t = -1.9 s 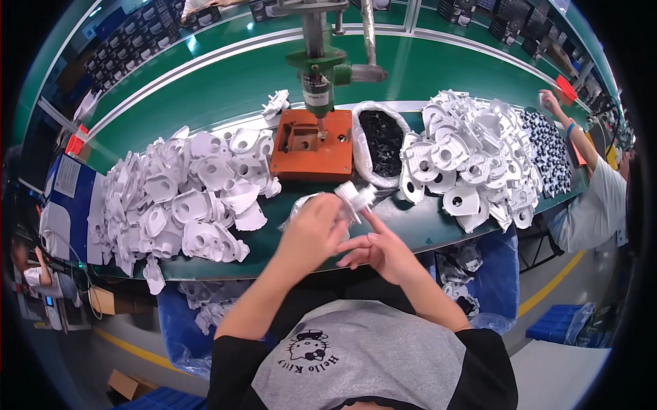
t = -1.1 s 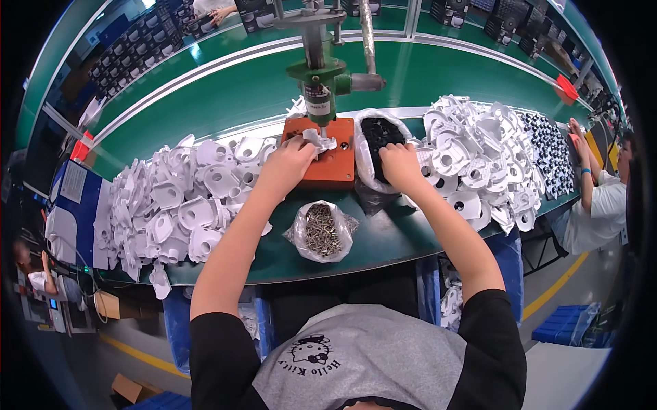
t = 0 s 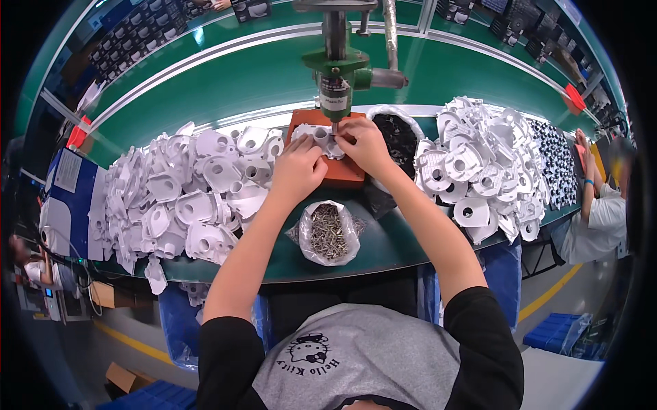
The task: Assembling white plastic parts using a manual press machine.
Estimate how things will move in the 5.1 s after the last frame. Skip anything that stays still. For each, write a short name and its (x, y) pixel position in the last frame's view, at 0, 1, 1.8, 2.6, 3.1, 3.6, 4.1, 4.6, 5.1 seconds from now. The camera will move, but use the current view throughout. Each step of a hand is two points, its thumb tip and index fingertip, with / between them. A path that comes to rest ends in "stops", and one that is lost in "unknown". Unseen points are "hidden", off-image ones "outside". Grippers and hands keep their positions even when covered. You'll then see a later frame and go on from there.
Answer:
left hand: (318, 159)/(315, 155) (322, 153)/(317, 141) (323, 154)/(317, 141) (325, 151)/(320, 141) (324, 152)/(320, 138) (324, 152)/(319, 139) (320, 158)/(316, 145) (318, 164)/(313, 151) (318, 163)/(314, 151)
right hand: (338, 138)/(339, 131) (333, 240)/(330, 229) (337, 241)/(340, 236) (349, 133)/(350, 135) (347, 131)/(355, 135) (341, 134)/(344, 131) (404, 106)/(407, 105) (461, 86)/(473, 103) (460, 98)/(472, 98)

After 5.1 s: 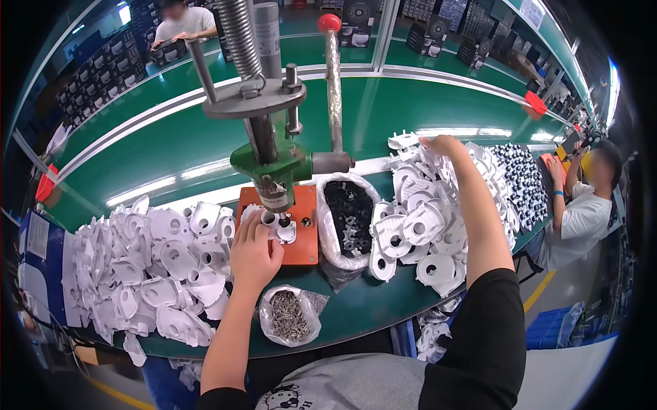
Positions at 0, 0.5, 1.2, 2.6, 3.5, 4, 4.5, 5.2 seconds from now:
press lever with red knob: (334, 84) (334, 84) (334, 84) (348, 95) (337, 87) stops
white plastic housing assembly: (271, 223) (270, 227) (267, 230) (266, 232) (197, 146) (214, 150) stops
white plastic housing with socket: hidden hidden hidden hidden hidden hidden (203, 214) (280, 257)
white plastic cover plate: hidden hidden hidden hidden (400, 157) (424, 136) (406, 168) (309, 259)
white plastic housing assembly: (403, 140) (415, 138) (421, 136) (459, 162) stops
left hand: (272, 240)/(266, 229) (272, 237)/(266, 226) (273, 236)/(266, 227) (279, 221)/(264, 201) (226, 171)/(210, 155) (215, 202)/(215, 185) (210, 196)/(211, 191) (277, 292)/(258, 287)
right hand: (418, 140)/(430, 136) (414, 150)/(429, 157) (417, 135)/(422, 140) outside/(359, 3) (406, 159)/(413, 158) (420, 141)/(429, 127) (399, 168)/(405, 152) (311, 238)/(279, 244)

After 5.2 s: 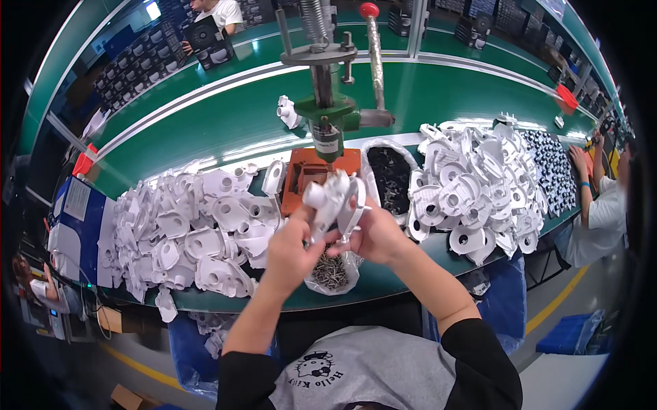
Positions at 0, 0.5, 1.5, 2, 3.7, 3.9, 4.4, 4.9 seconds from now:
white plastic housing with socket: (326, 202) (328, 226) (324, 175) stops
white plastic cover plate: (352, 208) (341, 227) (329, 182) (329, 185) (332, 186) (332, 185) (341, 182) (333, 186)
small metal pin: hidden hidden hidden hidden hidden hidden (332, 252) (343, 175)
left hand: (321, 237)/(305, 227) (340, 249)/(331, 238) (312, 186)/(313, 176) (320, 192)/(315, 179) (321, 190)/(316, 176) (321, 190)/(316, 176) (331, 191)/(325, 175) (322, 192)/(316, 177)
right hand: (356, 186)/(325, 195) (347, 211)/(323, 221) (385, 172)/(385, 175) (346, 172)/(348, 167) (329, 265)/(331, 262) (328, 264)/(330, 262) (340, 253)/(336, 248) (347, 177)/(350, 173)

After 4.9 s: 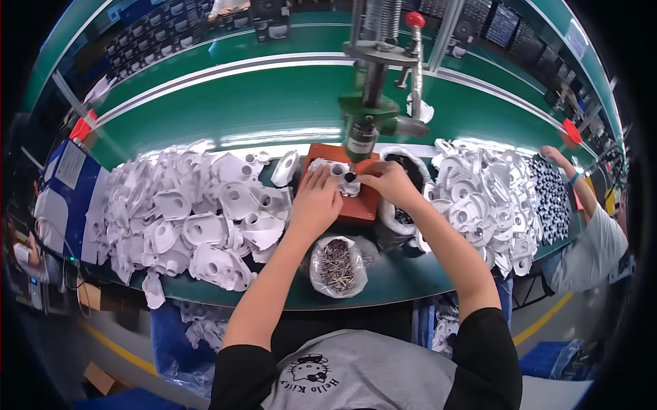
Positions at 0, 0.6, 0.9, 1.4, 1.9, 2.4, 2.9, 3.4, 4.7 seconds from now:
press lever with red knob: (417, 67) (417, 67) (417, 67) (429, 69) (411, 196) (425, 61) (417, 69) stops
white plastic housing with socket: (336, 175) (333, 178) (325, 176) (321, 180) (324, 181) (342, 177) (349, 172) (336, 156) (308, 112)
white plastic cover plate: (347, 187) (345, 188) (339, 187) (335, 190) (338, 190) (353, 187) (360, 181) (339, 163) (311, 114)
white plastic cover plate: hidden hidden hidden hidden hidden hidden hidden (439, 150) (468, 132)
left hand: (335, 191)/(331, 175) (336, 191)/(332, 176) (339, 193)/(334, 181) (345, 192)/(340, 175) (343, 190)/(340, 172) (334, 187)/(323, 161) (332, 184)/(330, 160) (317, 171)/(320, 151) (269, 136)/(273, 131)
right hand: (362, 179)/(364, 176) (360, 175)/(360, 171) (356, 176)/(358, 165) (432, 23)/(416, 25) (408, 313)/(427, 287) (436, 30)/(415, 36) (437, 138)/(442, 131) (433, 155)/(442, 141) (474, 131)/(462, 122)

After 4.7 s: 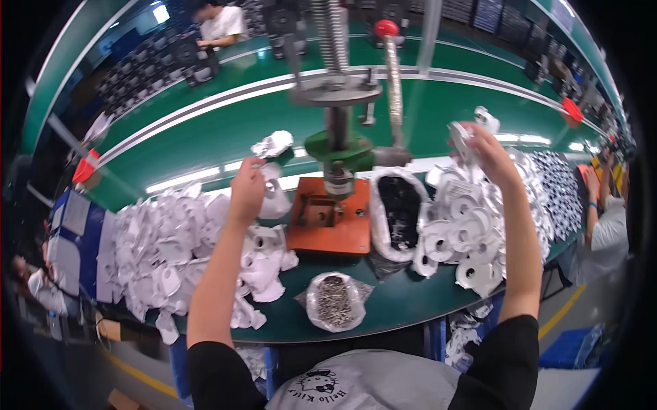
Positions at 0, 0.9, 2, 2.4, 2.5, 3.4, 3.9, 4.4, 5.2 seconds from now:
white plastic housing with socket: (271, 195) (354, 298) (331, 202) (330, 199) (330, 199) (332, 203) stops
white plastic cover plate: (462, 142) (381, 285) (343, 206) (343, 204) (345, 205) (347, 212) (337, 211) (344, 213) (345, 214)
small black plastic cap: hidden hidden hidden hidden (396, 189) (352, 199) (342, 204) stops
left hand: (258, 174)/(261, 167) (356, 287)/(346, 281) (329, 218)/(330, 208) (333, 215)/(333, 206) (336, 216)/(336, 207) (342, 222)/(336, 212) (337, 226)/(332, 215) stops
right hand: (468, 141)/(455, 131) (380, 298)/(381, 254) (393, 188)/(395, 179) (397, 187)/(400, 183) (396, 187)/(401, 184) (360, 201)/(360, 193) (347, 215)/(347, 207) (352, 252)/(350, 244) (338, 297)/(338, 293)

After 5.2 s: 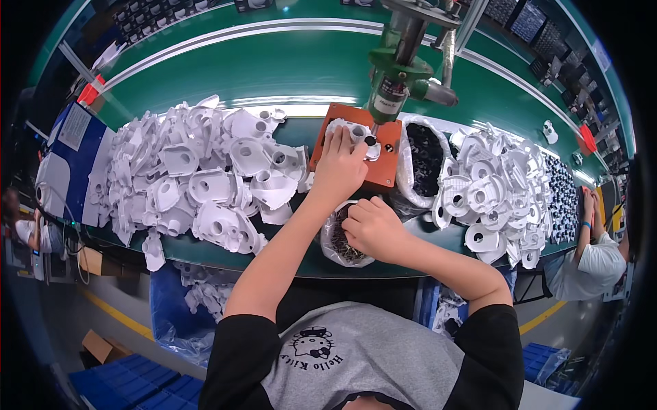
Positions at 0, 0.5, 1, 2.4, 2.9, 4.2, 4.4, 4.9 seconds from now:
press lever with red knob: (450, 43) (450, 43) (450, 43) (450, 43) (450, 43) (493, 64) (446, 40) (446, 40)
small metal pin: hidden hidden (381, 151) (375, 136) (375, 136) hidden hidden hidden
left hand: (358, 159)/(356, 145) (357, 158)/(356, 143) (358, 158)/(356, 143) (359, 159)/(355, 146) (359, 160)/(356, 146) (355, 158)/(352, 142) (353, 158)/(350, 142) (352, 142)/(348, 121)
right hand: (349, 234)/(351, 229) (349, 232)/(350, 228) (383, 153)/(382, 149) (379, 141)/(379, 139) (381, 139)/(382, 134) (581, 52)/(552, 43) (475, 21)/(455, 22) (494, 126)/(495, 124)

